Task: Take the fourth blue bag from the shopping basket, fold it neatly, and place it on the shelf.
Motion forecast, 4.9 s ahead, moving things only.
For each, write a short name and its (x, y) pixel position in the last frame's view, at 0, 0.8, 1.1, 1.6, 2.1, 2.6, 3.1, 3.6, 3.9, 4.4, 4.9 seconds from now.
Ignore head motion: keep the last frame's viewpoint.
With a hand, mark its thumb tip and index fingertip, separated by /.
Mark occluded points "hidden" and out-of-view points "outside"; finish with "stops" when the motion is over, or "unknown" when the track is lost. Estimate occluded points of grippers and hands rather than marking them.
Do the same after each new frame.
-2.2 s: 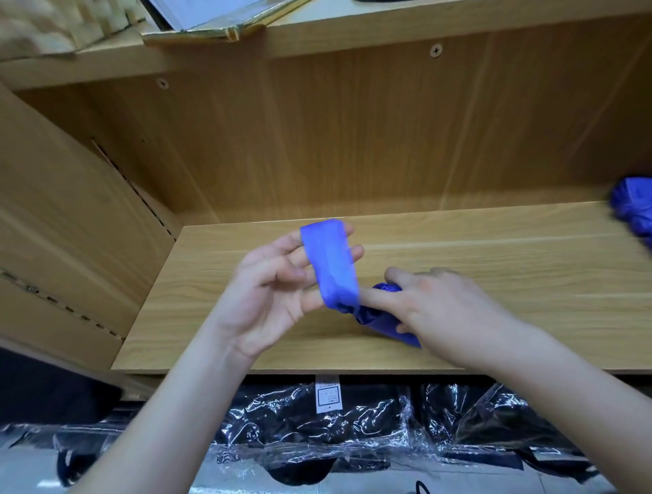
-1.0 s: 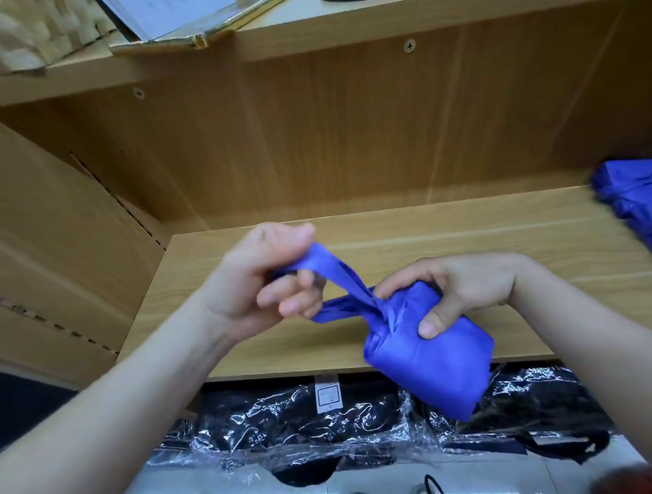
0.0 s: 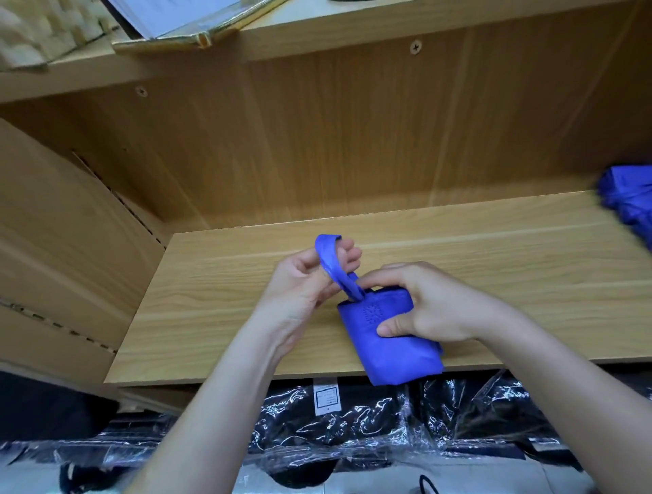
royal blue fabric tote bag: (389, 336) (408, 312) (403, 302) (384, 275) (393, 250) (381, 290) (406, 283) (397, 285) (409, 313) (466, 305) (523, 299)
left hand: (362, 257)/(355, 249) (351, 257)/(346, 291) (388, 360)/(350, 319) (379, 299)/(355, 292) (393, 301)/(396, 300) (367, 274)/(353, 263) (384, 307)/(400, 262) (387, 278)/(378, 258) (423, 283)/(409, 274) (430, 255)/(429, 249) (491, 272)/(483, 272)
right hand: (374, 329)/(345, 287) (421, 303)/(379, 259) (397, 284)/(393, 254) (382, 264)/(408, 248) (395, 253)/(404, 223) (379, 291)/(390, 241) (397, 280)/(411, 254) (420, 249)/(398, 249) (434, 252)/(432, 285) (457, 306)/(450, 265) (527, 303)/(534, 254)

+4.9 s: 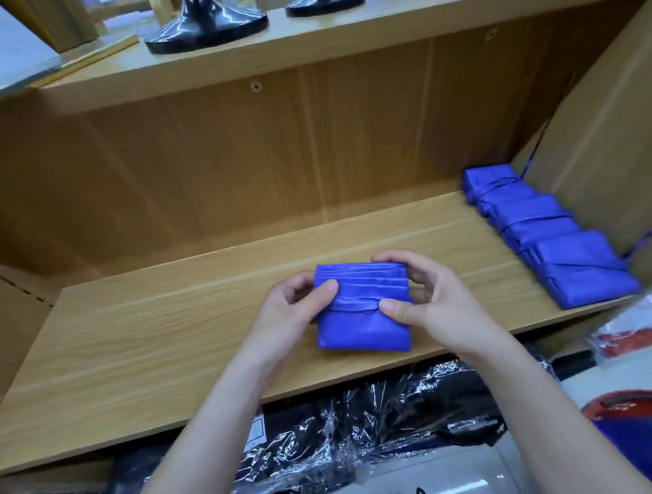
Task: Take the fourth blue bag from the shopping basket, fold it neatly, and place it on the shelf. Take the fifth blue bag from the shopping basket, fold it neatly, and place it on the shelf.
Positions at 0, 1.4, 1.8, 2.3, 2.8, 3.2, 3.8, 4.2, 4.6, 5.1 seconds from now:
royal blue fabric tote bag: (363, 307) (448, 197) (442, 201) stops
royal blue fabric tote bag: hidden hidden (622, 485) (622, 485) (622, 485) (622, 485) outside outside outside outside
left hand: (340, 285)/(343, 284) (438, 225)/(444, 199) (466, 225)/(473, 217) outside outside outside outside outside outside outside
right hand: (375, 308)/(370, 263) (538, 263)/(559, 248) (627, 321)/(628, 302) outside outside outside outside outside outside outside

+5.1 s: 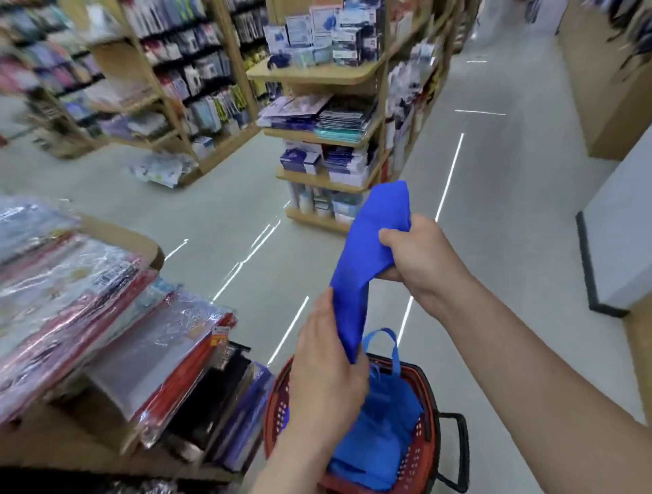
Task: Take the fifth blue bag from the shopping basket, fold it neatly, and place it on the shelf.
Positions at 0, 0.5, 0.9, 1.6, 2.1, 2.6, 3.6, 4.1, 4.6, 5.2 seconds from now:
royal blue fabric tote bag: (365, 255) (187, 377) outside hidden hidden outside outside outside outside outside
left hand: (367, 342)/(346, 281) outside/(16, 460) unknown
right hand: (385, 240)/(374, 241) outside/(101, 370) unknown

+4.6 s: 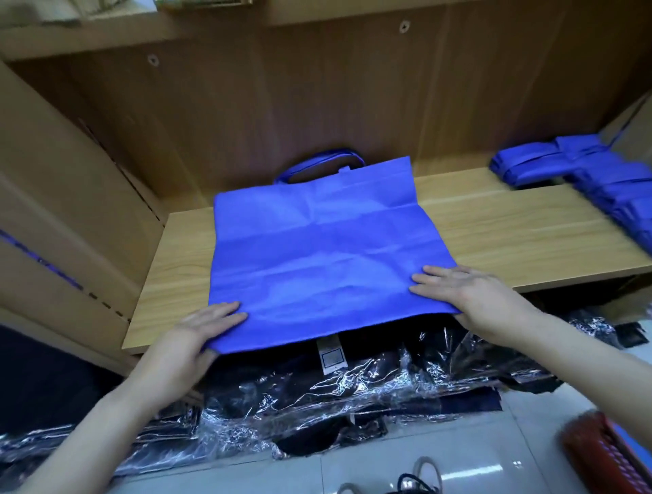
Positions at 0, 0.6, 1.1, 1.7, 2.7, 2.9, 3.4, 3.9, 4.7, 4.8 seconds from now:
royal blue fabric tote bag: (328, 255) (333, 242) (335, 241) (338, 249) (338, 252) (339, 254) (338, 253) (341, 265) (341, 271) (339, 275)
left hand: (212, 352)/(255, 313) (235, 336)/(233, 324) (236, 298)/(217, 325) (250, 343)/(255, 301) (232, 265)/(214, 286) (232, 271)/(214, 287) (267, 320)/(266, 270) (226, 313)/(240, 307) (249, 282)/(247, 259) (292, 292)/(293, 272)
right hand: (450, 317)/(414, 290) (445, 277)/(443, 287) (432, 260)/(442, 256) (432, 290)/(416, 274) (436, 240)/(453, 248) (435, 242)/(457, 244) (419, 293)/(403, 249) (448, 284)/(433, 268) (431, 230)/(448, 220) (430, 230)/(450, 211)

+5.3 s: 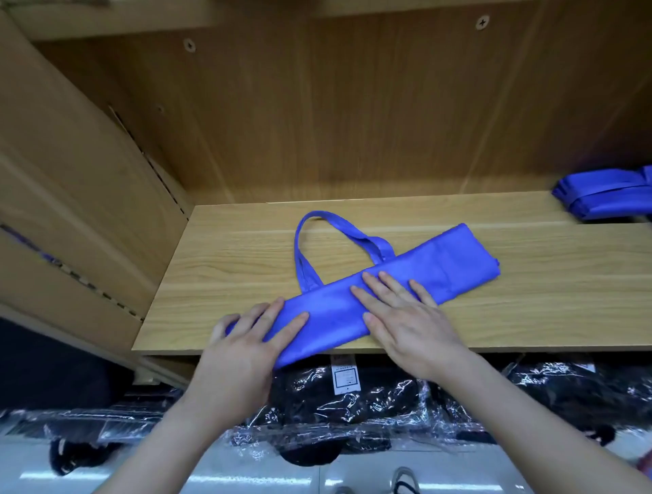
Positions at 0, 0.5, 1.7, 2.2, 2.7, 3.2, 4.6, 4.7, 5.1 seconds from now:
royal blue fabric tote bag: (359, 298) (342, 297) (342, 300) (349, 314) (349, 308) (362, 307) (361, 288) (360, 287) (362, 293)
left hand: (266, 398)/(295, 325) (223, 342)/(266, 319) (339, 330)/(336, 290) (346, 319)/(333, 259) (343, 278)/(339, 259) (319, 384)/(354, 327) (369, 290)/(340, 296) (366, 291)/(329, 295) (354, 311)/(347, 276)
right hand: (366, 314)/(353, 282) (330, 353)/(316, 304) (343, 285)/(380, 238) (343, 273)/(349, 266) (345, 262)/(354, 239) (355, 259)/(363, 247) (372, 301)/(357, 255) (362, 289)/(359, 256) (353, 313)/(354, 265)

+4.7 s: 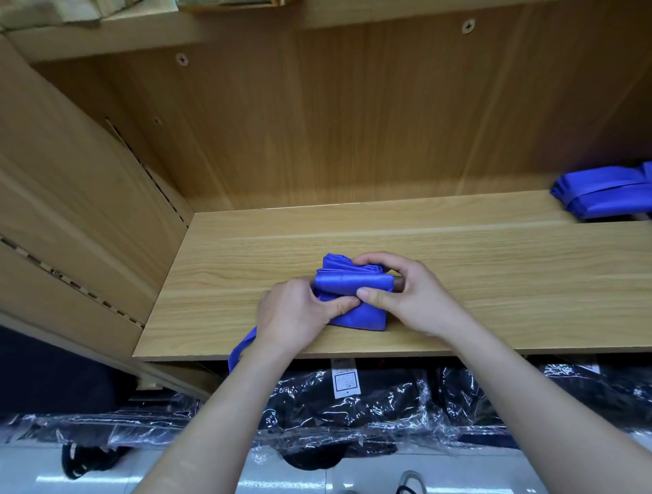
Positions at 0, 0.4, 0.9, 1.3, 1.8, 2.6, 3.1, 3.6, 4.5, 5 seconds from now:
royal blue fabric tote bag: (354, 291) (355, 298) (359, 303) (397, 282) (415, 262) (432, 264) (448, 276) (425, 282) (418, 305) (447, 308)
left hand: (360, 296)/(324, 300) (348, 315)/(340, 281) (344, 309)/(354, 281) (343, 332)/(333, 310) (378, 301)/(354, 279) (335, 331)/(336, 268) (313, 330)/(330, 324) (359, 352)/(419, 343) (362, 258)/(367, 251) (373, 275)/(403, 259)
right hand: (355, 293)/(352, 261) (346, 318)/(347, 270) (341, 321)/(361, 297) (392, 291)/(396, 279) (445, 267)/(409, 255) (445, 268)/(441, 260) (444, 288)/(449, 274) (415, 287)/(418, 264) (411, 304)/(391, 276) (435, 311)/(398, 289)

